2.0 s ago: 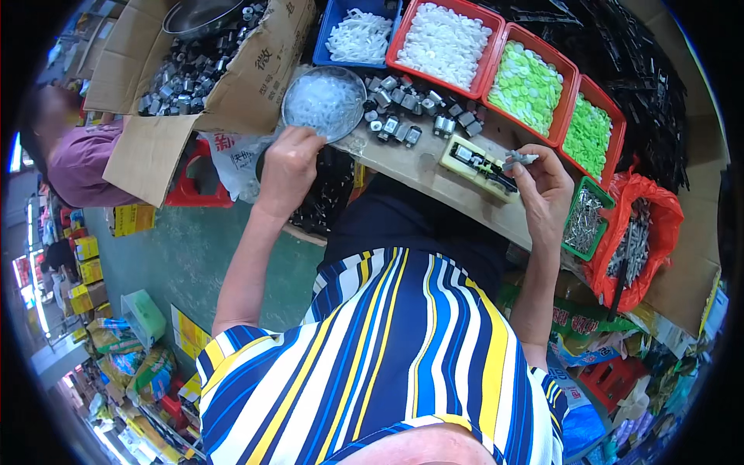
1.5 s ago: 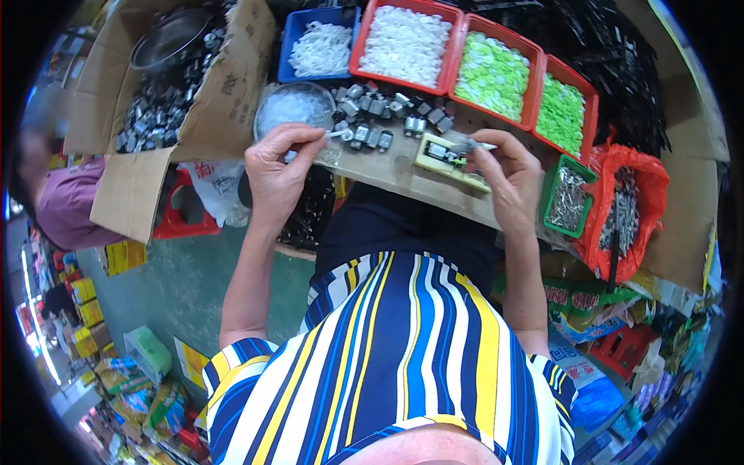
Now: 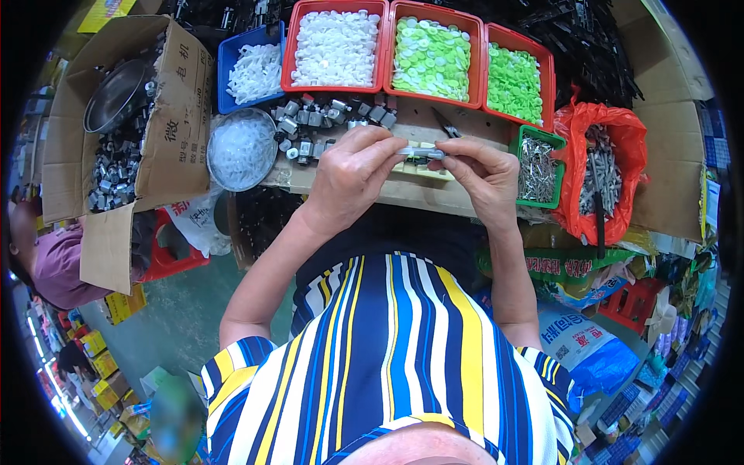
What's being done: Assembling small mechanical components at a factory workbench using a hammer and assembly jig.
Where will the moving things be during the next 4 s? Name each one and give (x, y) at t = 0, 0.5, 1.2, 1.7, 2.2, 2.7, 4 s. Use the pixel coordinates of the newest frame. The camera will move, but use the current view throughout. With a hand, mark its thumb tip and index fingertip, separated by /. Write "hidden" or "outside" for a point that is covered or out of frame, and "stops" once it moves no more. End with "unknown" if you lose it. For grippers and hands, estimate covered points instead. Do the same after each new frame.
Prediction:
left hand: (397, 159)/(400, 142) (410, 161)/(410, 152) (406, 165)/(411, 142) (415, 162)/(419, 153) (415, 160)/(420, 151) (419, 162)/(426, 135) (396, 129)/(395, 114)
right hand: (444, 159)/(437, 143) (456, 163)/(447, 153) (452, 157)/(445, 151) (445, 167)/(440, 156) (450, 166)/(452, 160) (482, 52)/(483, 43) (434, 152)/(436, 122)

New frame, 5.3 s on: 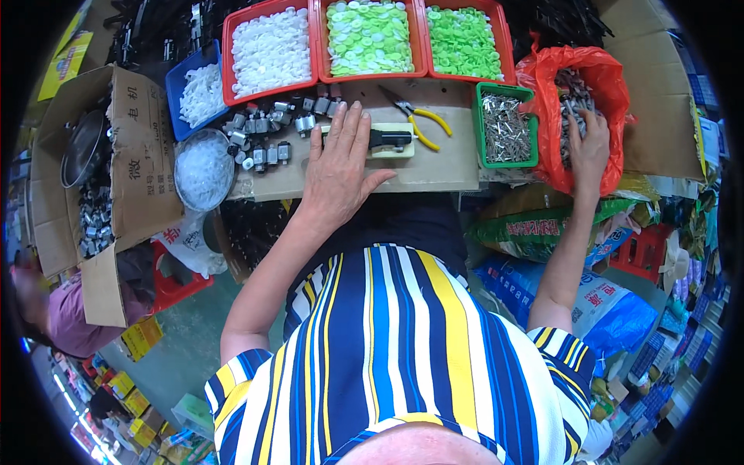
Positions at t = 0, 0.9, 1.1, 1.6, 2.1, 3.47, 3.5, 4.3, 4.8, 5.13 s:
black plastic housing cover: (377, 138) (376, 136) (365, 123) (372, 135) (359, 117) (348, 108) (343, 103) (383, 169) stops
small hammer with yellow and black head: (580, 126) (588, 132) (588, 132) (588, 129) (588, 124) (457, 128) (458, 130) (429, 127) stops
left hand: (385, 173)/(366, 115) (362, 150)/(370, 122) (351, 139)/(352, 113) (360, 147)/(365, 123) (343, 132)/(343, 107) (328, 127)/(330, 101) (323, 122)/(324, 96) (362, 177)/(380, 156) stops
right hand: (574, 117)/(583, 110) (582, 128)/(588, 121) (581, 130)/(588, 124) unknown

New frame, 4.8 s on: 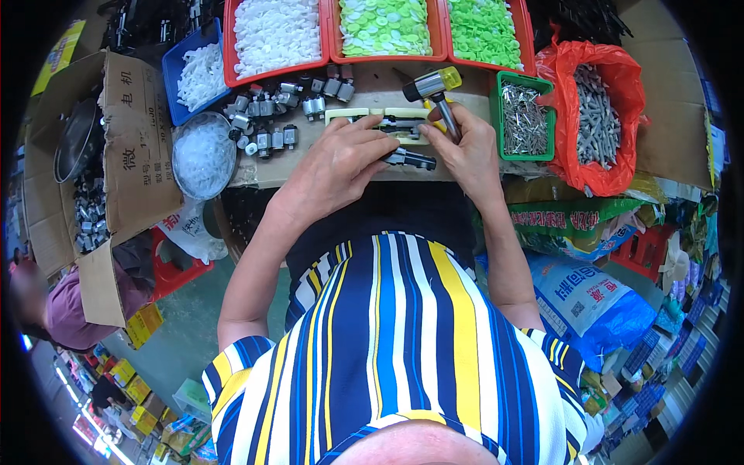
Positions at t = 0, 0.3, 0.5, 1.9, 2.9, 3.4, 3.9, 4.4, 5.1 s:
black plastic housing cover: (399, 156) (402, 155) (400, 149) (390, 118) (390, 119) (385, 122) (389, 124) (393, 123) (385, 120)
small hammer with yellow and black head: (446, 113) (444, 111) (444, 111) (454, 117) (431, 116) (420, 115) (420, 116) (438, 114) (441, 130)
left hand: (376, 165)/(397, 143) (377, 164)/(397, 141) (374, 161)/(392, 138) (372, 132)/(380, 108) (370, 131)/(377, 103) (369, 133)/(368, 111) (370, 135)/(382, 112) (383, 152)/(384, 116) (387, 150)/(385, 117)
right hand: (427, 127)/(437, 122) (424, 125)/(435, 121) (424, 125)/(433, 122) (441, 124)/(443, 121) (413, 128)/(420, 104) (402, 129)/(409, 116) (405, 131)/(412, 117) (422, 122)/(431, 110) (447, 150)/(448, 126)

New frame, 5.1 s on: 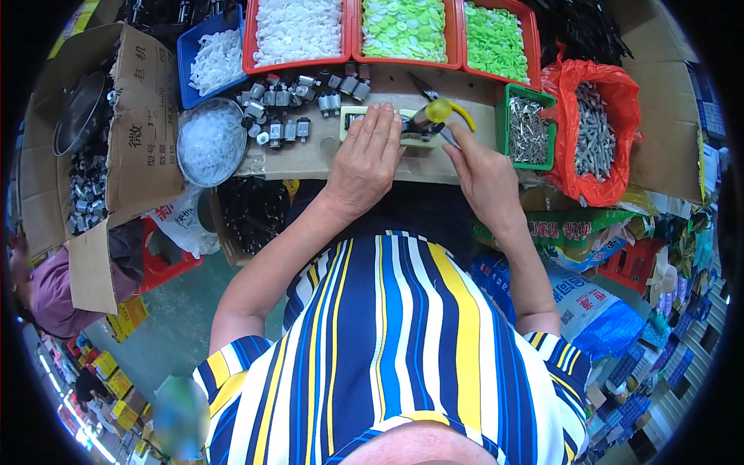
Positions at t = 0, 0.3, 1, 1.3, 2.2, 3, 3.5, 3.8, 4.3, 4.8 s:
black plastic housing cover: (406, 124) (406, 124) (406, 124) (406, 124) (406, 124) (406, 124) (406, 124) (406, 124) (403, 131) (368, 125)
black housing base with motor and gears: (395, 127) (395, 127) (395, 127) (395, 127) (395, 127) (395, 127) (395, 127) (395, 127) (401, 136) (366, 130)
small hammer with yellow and black head: (449, 135) (446, 138) (446, 139) (444, 135) (430, 116) (462, 109) (465, 146) (446, 147) (590, 163) (593, 160)
left hand: (394, 151)/(396, 118) (396, 149)/(396, 117) (396, 151)/(397, 117) (404, 175)/(407, 136) (376, 164)/(378, 135) (389, 144)/(392, 115) (388, 146)/(390, 116) (389, 146)/(390, 114) (371, 144)/(391, 120) (384, 141)/(373, 105)
right hand: (452, 154)/(456, 132) (449, 155)/(452, 129) (449, 156)/(451, 130) (448, 149)/(451, 123) (425, 130)/(425, 100) (450, 122)/(457, 103) (466, 152)/(468, 125) (458, 152)/(457, 130) (578, 128)/(586, 123) (440, 134)/(446, 120)

